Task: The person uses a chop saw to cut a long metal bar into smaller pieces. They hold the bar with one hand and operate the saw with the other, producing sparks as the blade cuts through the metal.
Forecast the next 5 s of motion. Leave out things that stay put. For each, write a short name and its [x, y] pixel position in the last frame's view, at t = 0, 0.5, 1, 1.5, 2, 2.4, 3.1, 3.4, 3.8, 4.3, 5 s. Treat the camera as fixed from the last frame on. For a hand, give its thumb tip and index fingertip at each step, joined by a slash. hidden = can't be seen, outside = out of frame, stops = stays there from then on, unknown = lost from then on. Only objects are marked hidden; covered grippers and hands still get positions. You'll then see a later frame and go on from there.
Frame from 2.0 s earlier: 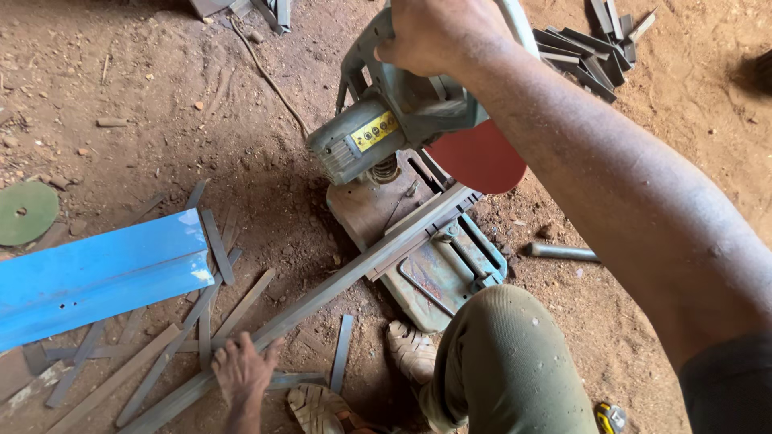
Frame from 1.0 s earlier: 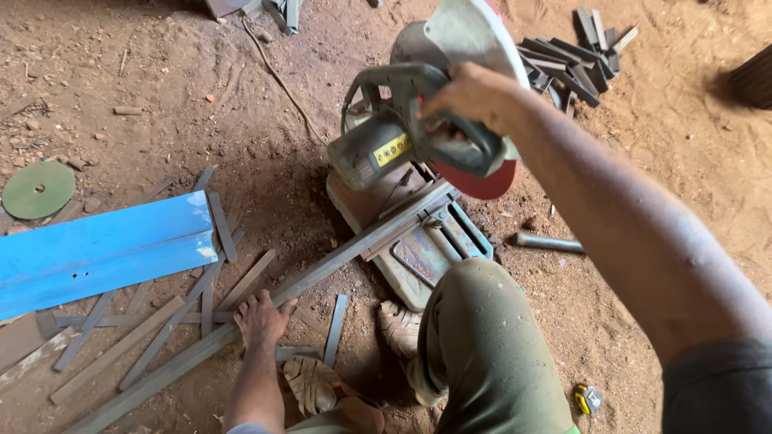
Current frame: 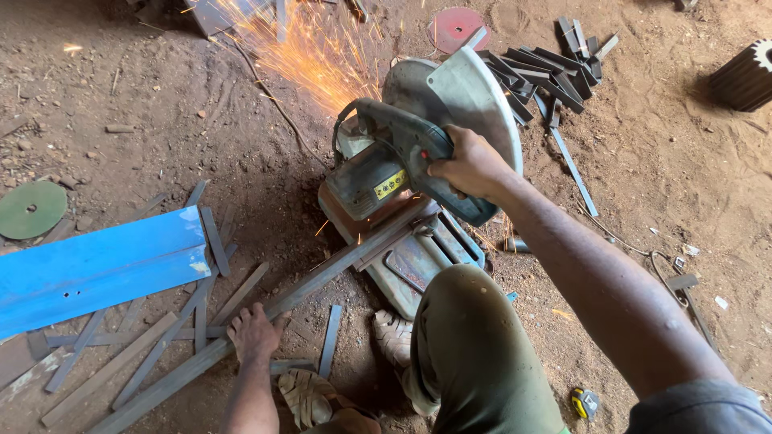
chop saw with red disc: [422, 166] [415, 147] [420, 166] [420, 164] [413, 153] [420, 166] [417, 157] [413, 148] [419, 166] stops
right hand: [429, 171]/[434, 154] [411, 125]/[418, 122] [430, 172]/[432, 150] [432, 170]/[434, 151] [418, 133]/[421, 126] [434, 175]/[437, 153] [424, 151]/[425, 131] [415, 131]/[417, 123] [430, 173]/[433, 155] [432, 174]/[432, 155] [434, 164]/[433, 144]

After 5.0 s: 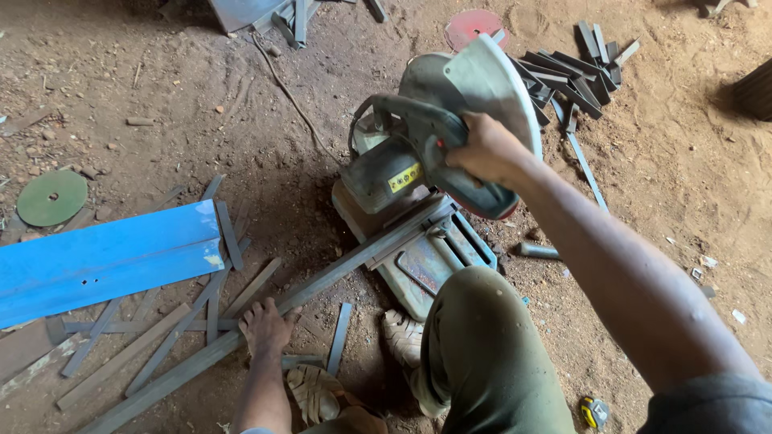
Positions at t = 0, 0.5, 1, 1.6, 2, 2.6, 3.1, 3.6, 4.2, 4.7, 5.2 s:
right hand: [449, 161]/[448, 142] [442, 176]/[450, 159] [444, 158]/[442, 138] [453, 173]/[454, 154] [453, 183]/[456, 162] [441, 154]/[442, 137] [443, 171]/[448, 151] [447, 183]/[450, 160] [439, 144]/[440, 128] [446, 178]/[451, 158] [454, 189]/[454, 164]

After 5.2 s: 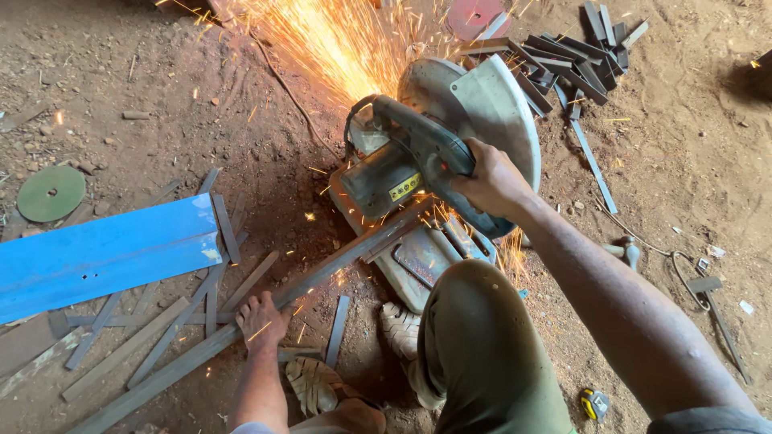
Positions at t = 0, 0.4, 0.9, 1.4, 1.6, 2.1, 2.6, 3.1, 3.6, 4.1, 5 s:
chop saw with red disc: [435, 168] [432, 158] [434, 163] [435, 169] [435, 169] [431, 150] [437, 171] [436, 168] [435, 155] [438, 169] [429, 127]
right hand: [452, 183]/[452, 157] [441, 157]/[444, 138] [445, 166]/[449, 148] [452, 183]/[453, 155] [454, 181]/[454, 157] [437, 133]/[437, 116] [445, 185]/[456, 160] [449, 181]/[450, 152] [448, 155]/[446, 131] [455, 186]/[459, 159] [425, 64]/[434, 42]

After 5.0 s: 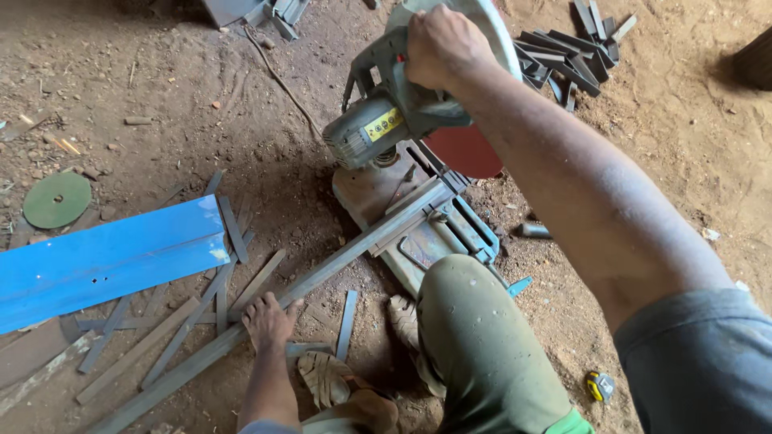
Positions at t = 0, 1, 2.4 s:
chop saw with red disc: [422, 123] [403, 111] [435, 156]
long metal bar: [273, 307] [301, 293] [285, 301]
left hand: [300, 298]/[272, 302] [355, 264]/[330, 258] [287, 311]/[262, 303]
right hand: [416, 60]/[425, 37] [386, 43]/[391, 21] [440, 149]/[445, 130]

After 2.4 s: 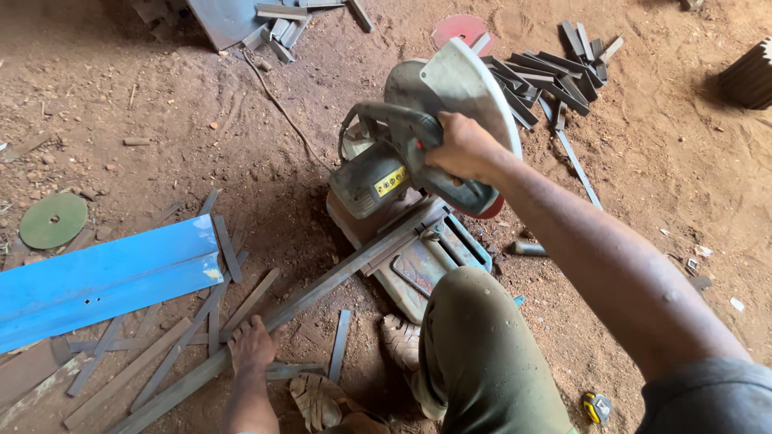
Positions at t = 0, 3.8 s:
right hand: [427, 159]/[431, 141] [402, 126]/[413, 125]

